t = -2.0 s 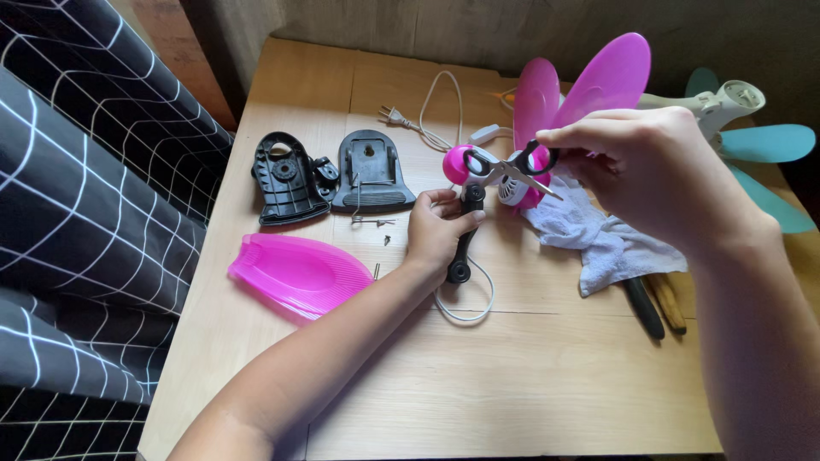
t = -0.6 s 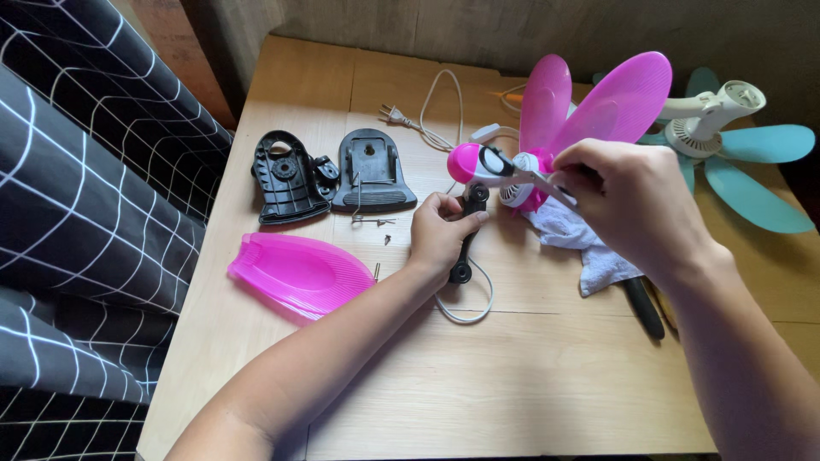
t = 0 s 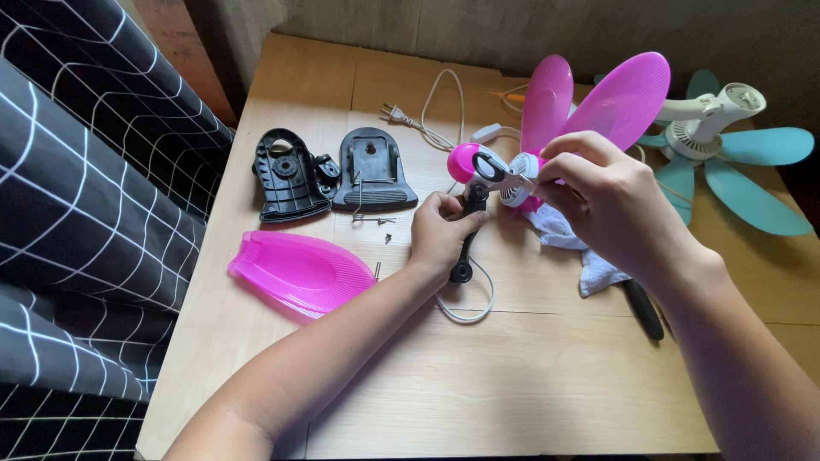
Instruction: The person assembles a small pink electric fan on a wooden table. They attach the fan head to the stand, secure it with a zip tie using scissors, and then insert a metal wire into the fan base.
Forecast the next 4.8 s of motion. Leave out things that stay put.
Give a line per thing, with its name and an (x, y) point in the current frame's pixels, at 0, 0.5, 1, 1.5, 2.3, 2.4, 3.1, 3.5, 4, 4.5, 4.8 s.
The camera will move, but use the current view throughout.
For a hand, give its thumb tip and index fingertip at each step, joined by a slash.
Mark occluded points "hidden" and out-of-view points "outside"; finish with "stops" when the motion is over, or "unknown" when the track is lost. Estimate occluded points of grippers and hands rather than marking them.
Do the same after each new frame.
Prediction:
black-handled scissors: (514, 179) (519, 179) (523, 174) (519, 181) (515, 185) (536, 179) (514, 190) (521, 184) (546, 211) (532, 236) (526, 257)
pink fan with black arm: (520, 177) (518, 175) (520, 174) (517, 175) (519, 176) (518, 176) (521, 174) (522, 176) (536, 185) (543, 189) (542, 194)
left hand: (485, 215)/(462, 211) (487, 216)/(462, 212) (487, 214)/(462, 212) (487, 214)/(461, 211) (485, 215)/(460, 210) (486, 213)/(462, 208) (488, 212)/(462, 207) (490, 214)/(461, 208) (490, 220)/(470, 202) (477, 217)/(469, 189) (480, 221)/(472, 194)
right hand: (539, 187)/(543, 175) (529, 178)/(516, 154) (531, 145)/(547, 106) (540, 171)/(537, 149) (547, 192)/(561, 198) (559, 187)/(559, 171) (563, 198)/(539, 187) (556, 193)/(549, 181) (576, 242)/(581, 224) (536, 274)/(538, 247) (525, 265)/(526, 251)

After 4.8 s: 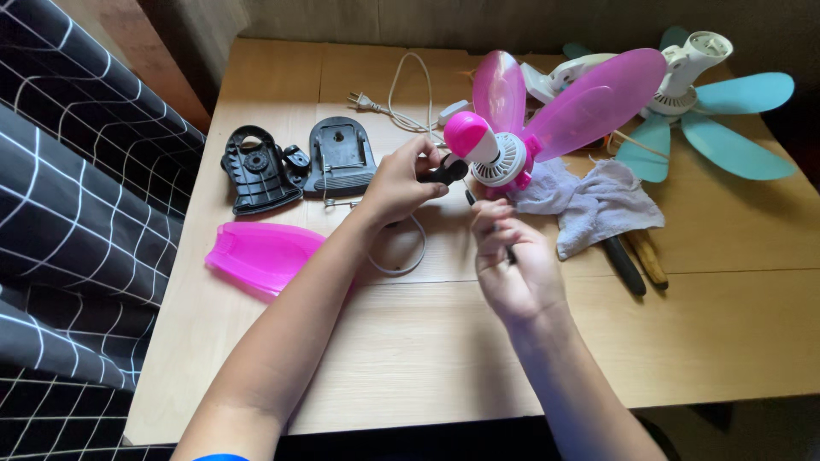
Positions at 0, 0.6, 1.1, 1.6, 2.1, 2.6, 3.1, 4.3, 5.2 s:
black-handled scissors: (484, 218) (480, 219) (478, 215) (479, 214) (471, 204) (462, 167) (476, 206) (456, 172) (466, 181)
pink fan with black arm: (501, 156) (495, 167) (496, 166) (493, 164) (490, 158) (485, 143) (497, 154) (491, 145) (487, 156)
left hand: (444, 192)/(432, 165) (438, 191)/(447, 177) (439, 189)/(451, 172) (437, 189)/(449, 176) (430, 182)/(437, 183) (429, 180)/(436, 174) (434, 182)/(444, 173) (428, 177)/(441, 168) (426, 181)/(440, 170)
right hand: (485, 226)/(485, 212) (493, 252)/(486, 210) (494, 248)/(483, 204) (492, 244)/(482, 202) (489, 233)/(475, 192) (483, 194)/(474, 184) (473, 226)/(471, 197) (460, 202)/(456, 198) (485, 202)/(465, 177)

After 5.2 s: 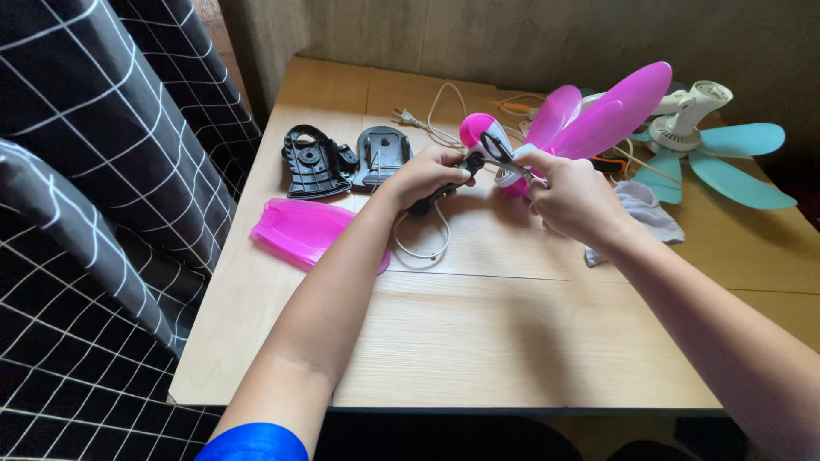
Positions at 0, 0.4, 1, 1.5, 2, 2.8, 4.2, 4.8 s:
black-handled scissors: (515, 165) (508, 164) (493, 163) (507, 191) (519, 183) (509, 188) (496, 219) (525, 203)
left hand: (465, 177)/(477, 170) (466, 177)/(475, 172) (467, 179)/(477, 172) (476, 183)/(485, 172) (474, 181)/(482, 164) (477, 185)/(487, 169) (479, 192)/(490, 162) (481, 184)/(487, 172)
right hand: (533, 183)/(513, 163) (526, 182)/(508, 160) (523, 190)/(515, 173) (508, 182)/(492, 175) (528, 208)/(524, 184) (530, 213)/(519, 190) (502, 202)/(485, 199) (527, 217)/(519, 200)

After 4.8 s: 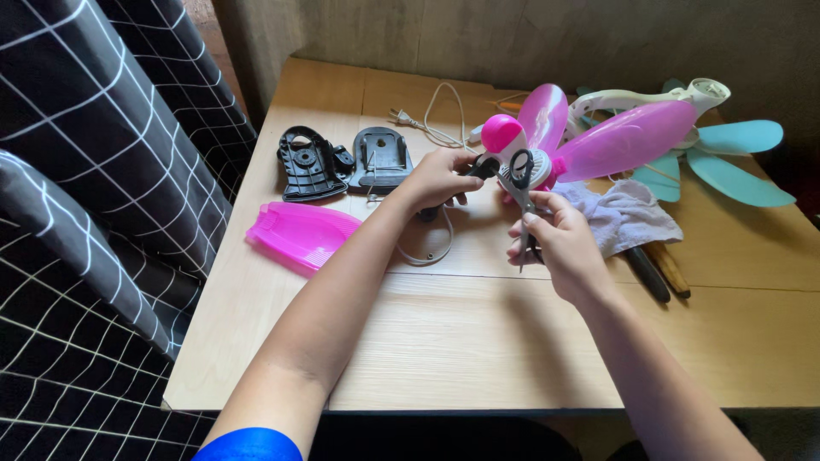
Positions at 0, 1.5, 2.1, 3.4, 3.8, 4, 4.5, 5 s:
black-handled scissors: (524, 202) (506, 188) (506, 187) (495, 206) (498, 205) (505, 193) (529, 187) (518, 182)
pink fan with black arm: (530, 164) (524, 163) (524, 164) (610, 177) stops
left hand: (480, 183)/(486, 171) (475, 182)/(486, 164) (473, 184)/(486, 165) (489, 257)/(490, 201) (509, 219)/(510, 195) (517, 213)/(525, 173) (539, 206)/(565, 89) (508, 177)/(539, 136)
right hand: (526, 216)/(518, 199) (537, 205)/(516, 189) (537, 204)/(517, 190) (505, 198)/(497, 201) (500, 184)/(487, 183) (510, 189)/(495, 192) (551, 204)/(534, 194) (559, 191)/(550, 180)

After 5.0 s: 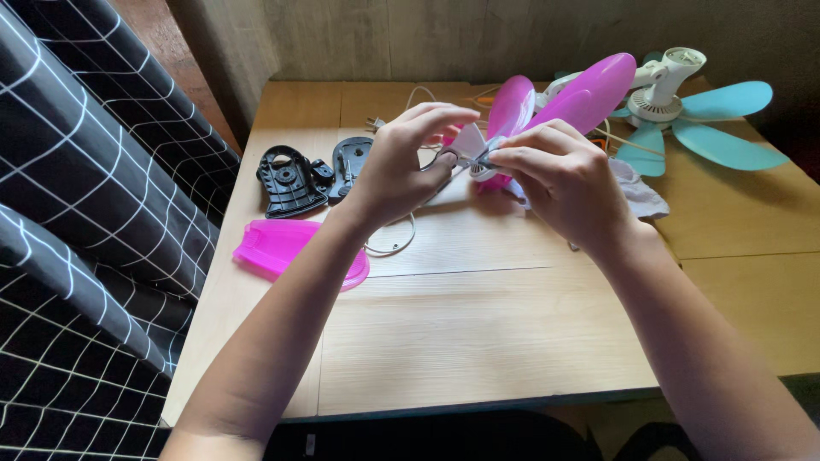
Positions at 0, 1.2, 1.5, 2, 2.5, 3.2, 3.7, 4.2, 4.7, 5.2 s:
black-handled scissors: (464, 163) (430, 130) (419, 109) (411, 104) (416, 106) (416, 124) (417, 105) (422, 91) (418, 109) (420, 123)
left hand: (455, 159)/(476, 115) (435, 110)/(438, 101) (421, 90)/(430, 79) (414, 85)/(415, 79) (393, 76)/(387, 71) (428, 84)/(418, 84) (437, 96)/(432, 89) (437, 94)/(425, 79) (409, 98)/(408, 87) (427, 77)/(412, 68)
right hand: (505, 167)/(492, 157) (427, 112)/(426, 102) (421, 95)/(415, 79) (411, 84)/(405, 64) (395, 74)/(405, 61) (395, 42)/(418, 52) (428, 59)/(422, 55) (418, 63)/(425, 57) (401, 64)/(406, 67) (406, 67)/(425, 66)

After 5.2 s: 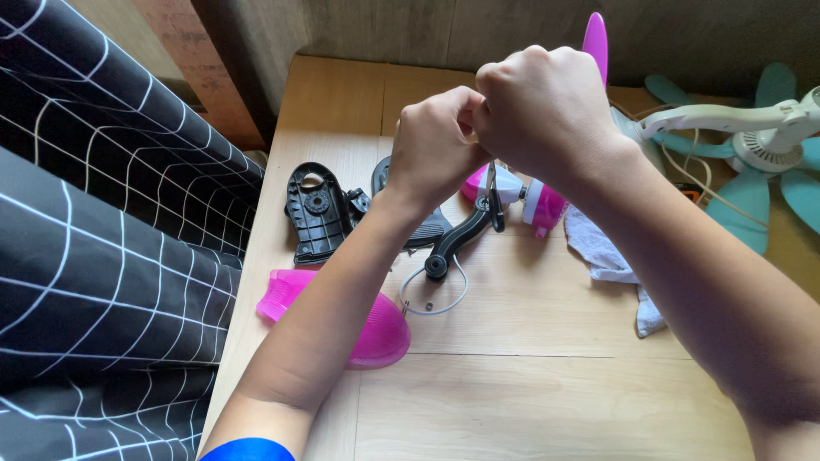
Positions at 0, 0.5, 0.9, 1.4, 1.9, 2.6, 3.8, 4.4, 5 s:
black-handled scissors: (492, 186) (493, 155) (495, 147) (498, 137) (507, 172) (510, 177) (504, 179) (502, 174) (500, 170)
left hand: (511, 133)/(490, 112) (504, 140)/(503, 132) (527, 169)/(508, 140) (527, 142)/(493, 133) (509, 147)/(496, 130) (479, 130)/(488, 125) (524, 144)/(507, 146) (544, 161)/(524, 148) (482, 160)/(494, 147)
right hand: (483, 111)/(508, 112) (512, 113)/(504, 101) (508, 122)/(515, 129) (498, 151)/(491, 125) (487, 138)/(487, 130) (495, 121)/(497, 121) (507, 119)/(512, 116) (530, 122)/(542, 126) (481, 129)/(493, 128)

